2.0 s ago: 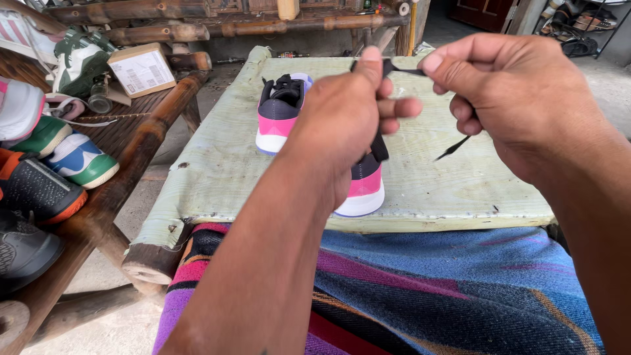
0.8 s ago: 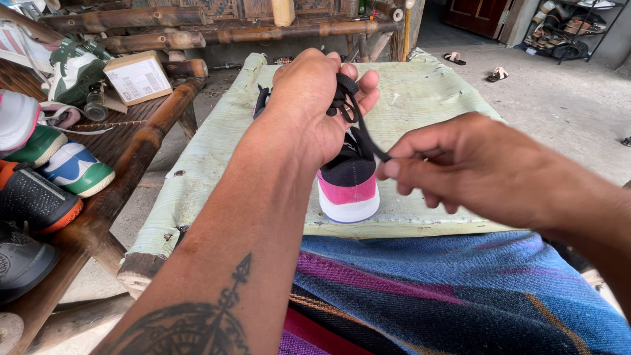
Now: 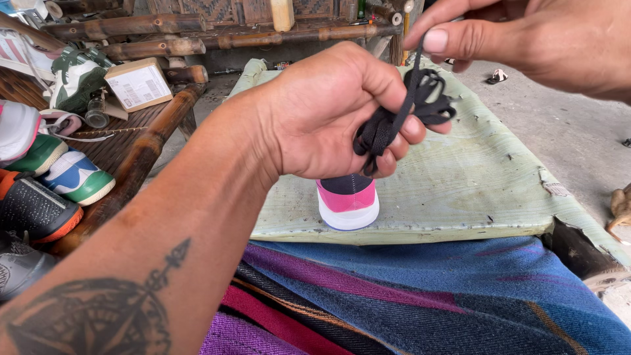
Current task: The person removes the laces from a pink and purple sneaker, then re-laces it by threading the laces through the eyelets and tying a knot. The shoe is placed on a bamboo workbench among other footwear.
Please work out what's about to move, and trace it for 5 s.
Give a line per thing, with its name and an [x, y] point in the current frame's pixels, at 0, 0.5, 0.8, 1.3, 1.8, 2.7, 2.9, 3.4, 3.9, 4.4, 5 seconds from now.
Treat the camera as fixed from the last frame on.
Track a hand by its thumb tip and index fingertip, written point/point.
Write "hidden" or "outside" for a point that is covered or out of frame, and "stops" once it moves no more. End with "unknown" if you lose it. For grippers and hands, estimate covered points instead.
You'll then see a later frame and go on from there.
black shoelace: [402, 113] [416, 89] [390, 65] [382, 84] [369, 57] [385, 96] [382, 101] [362, 66] [379, 96] [354, 102] [358, 106]
left hand: [411, 105]/[441, 129] [440, 91]/[476, 98] [395, 41]/[414, 50] [388, 74]/[399, 104] [387, 64]/[386, 90] [381, 47]/[397, 81] [379, 42]/[399, 81] [333, 36]/[363, 63] [412, 63]/[391, 101] [377, 107]/[364, 122] [351, 78]/[366, 96]
right hand: [428, 44]/[412, 42] [448, 76]/[426, 67] [426, 76]/[416, 76] [408, 76]/[407, 77] [402, 85]/[408, 85] [385, 84]/[390, 70] [389, 88]/[396, 81] [413, 82]/[410, 91] [426, 73]/[425, 78] [420, 97]/[425, 101] [372, 115]/[366, 117]

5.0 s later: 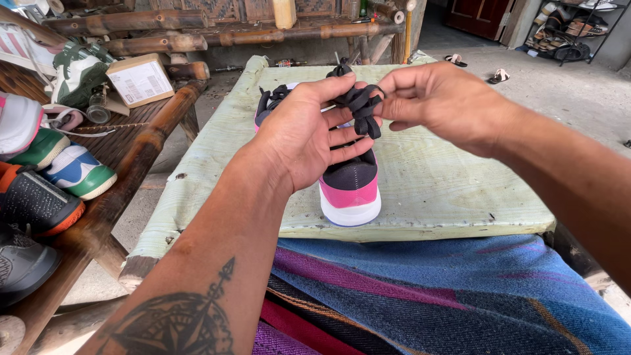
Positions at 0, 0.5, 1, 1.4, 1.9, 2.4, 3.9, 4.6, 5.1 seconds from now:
black shoelace: [359, 103] [351, 102] [354, 103] [378, 91] [341, 116] [341, 152] [356, 152] hidden hidden
pink and purple sneaker: [349, 184] [349, 184] [349, 184] [349, 184] [349, 184] [349, 184] [356, 157] [410, 122] [403, 106]
left hand: [352, 74]/[366, 93] [312, 119]/[303, 102] [337, 153]/[328, 143] [330, 106]/[323, 110] [324, 72]/[319, 86] [319, 87]/[313, 103] [336, 154]/[328, 134] [374, 137]/[356, 114] [348, 125]/[350, 99]
right hand: [373, 111]/[366, 113] [364, 80]/[359, 80] [367, 78]/[372, 83] [385, 63]/[397, 78] [355, 89]/[364, 98] [347, 121]/[355, 137] [373, 90]/[380, 120] [437, 60]/[414, 73] [422, 46]/[402, 57]

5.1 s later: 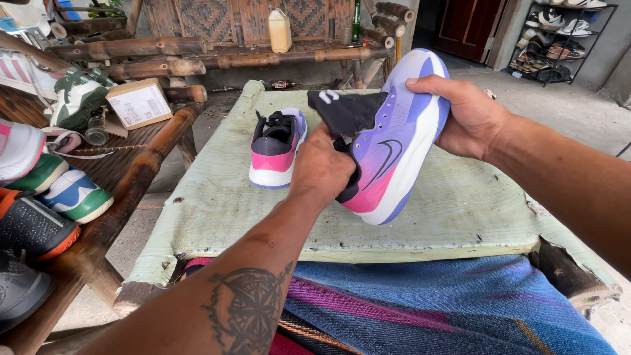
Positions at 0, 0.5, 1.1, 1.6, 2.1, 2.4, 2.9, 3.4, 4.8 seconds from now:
black shoelace: hidden [331, 175] [344, 195] [345, 197] [359, 198] [367, 195] [367, 194] [368, 194] [356, 206]
pink and purple sneaker: [392, 140] [484, 92] [547, 142] [551, 132] [507, 104] [504, 124] [485, 128] [528, 108] [368, 192]
left hand: [341, 153]/[344, 127] [311, 156]/[310, 158] [332, 176]/[329, 178] [332, 177]/[330, 180] [348, 179]/[346, 182] [355, 173]/[353, 177] [354, 173]/[353, 178] [356, 174]/[354, 178] [351, 166]/[327, 171]
right hand: [410, 82]/[392, 89] [475, 76]/[484, 35] [509, 139]/[493, 92] [514, 128]/[508, 76] [493, 125]/[474, 67] [476, 132]/[461, 77] [469, 141]/[449, 88] [503, 109]/[512, 46] [372, 146]/[376, 130]

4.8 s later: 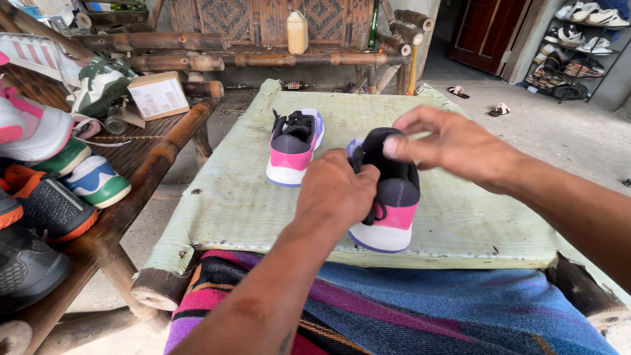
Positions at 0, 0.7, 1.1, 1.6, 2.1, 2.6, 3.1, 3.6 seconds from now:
black shoelace: [373, 209] [376, 146] [402, 157] [387, 182] hidden hidden hidden hidden
pink and purple sneaker: [386, 195] [391, 197] [391, 202] [389, 199] [391, 202] [392, 206] [379, 168] [283, 149]
left hand: [372, 168]/[347, 172] [394, 156]/[373, 139] [404, 176]/[400, 136] [351, 162]/[349, 143] [374, 177]/[354, 167] [372, 166]/[361, 188] [348, 168]/[359, 161] [270, 167]/[262, 152]
right hand: [393, 151]/[396, 135] [418, 104]/[411, 95] [414, 111]/[406, 100] [409, 100]/[405, 106] [398, 173]/[385, 160] [436, 164]/[425, 156] [359, 209]/[405, 131] [284, 166]/[290, 119]

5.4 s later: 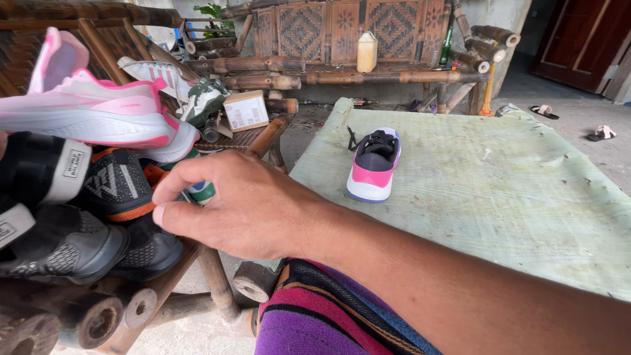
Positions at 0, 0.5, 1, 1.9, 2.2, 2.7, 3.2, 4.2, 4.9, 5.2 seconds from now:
pink and purple sneaker: [375, 165] [375, 165] [375, 165] [385, 156] [406, 164] [449, 221] [436, 225] [451, 213] stops
black shoelace: [377, 140] [377, 140] [377, 140] [377, 140] [409, 138] [457, 185] [467, 186] [483, 169] [487, 221] [483, 205]
right hand: [160, 219]/[163, 209] [220, 196]/[214, 192] [315, 150]/[304, 153] [479, 171]/[465, 181] [492, 173]/[477, 185] [481, 190]/[474, 194] [467, 200]/[466, 205] [528, 142]/[519, 144] [564, 195]/[574, 195] [513, 201]/[516, 186]

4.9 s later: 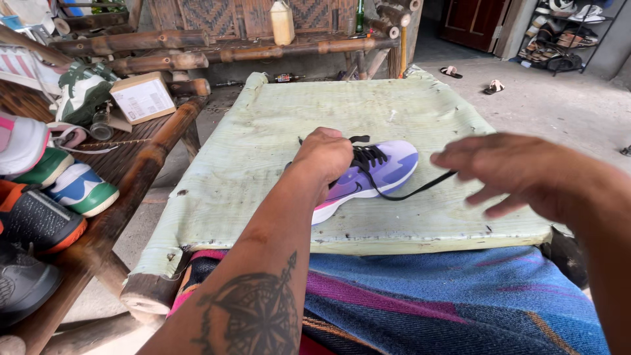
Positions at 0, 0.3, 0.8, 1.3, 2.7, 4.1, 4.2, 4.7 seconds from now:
pink and purple sneaker: [363, 176] [359, 180] [350, 180] [359, 181] [356, 180] [356, 182] [366, 182] [364, 182]
black shoelace: [386, 182] [379, 167] [373, 163] [392, 169] [390, 175] [382, 170] [398, 170] [395, 183]
left hand: [343, 153]/[340, 137] [360, 165]/[332, 132] [365, 176]/[337, 129] [382, 185]/[361, 140] [368, 179]/[347, 142] [367, 181]/[347, 141] [368, 179]/[348, 136] [369, 183]/[349, 142]
right hand: [442, 147]/[454, 146] [400, 160]/[405, 145] [391, 173]/[390, 171] [414, 156]/[416, 154] [406, 155]/[397, 158] [395, 144]/[393, 141] [431, 137]/[427, 139] [412, 146]/[408, 135]

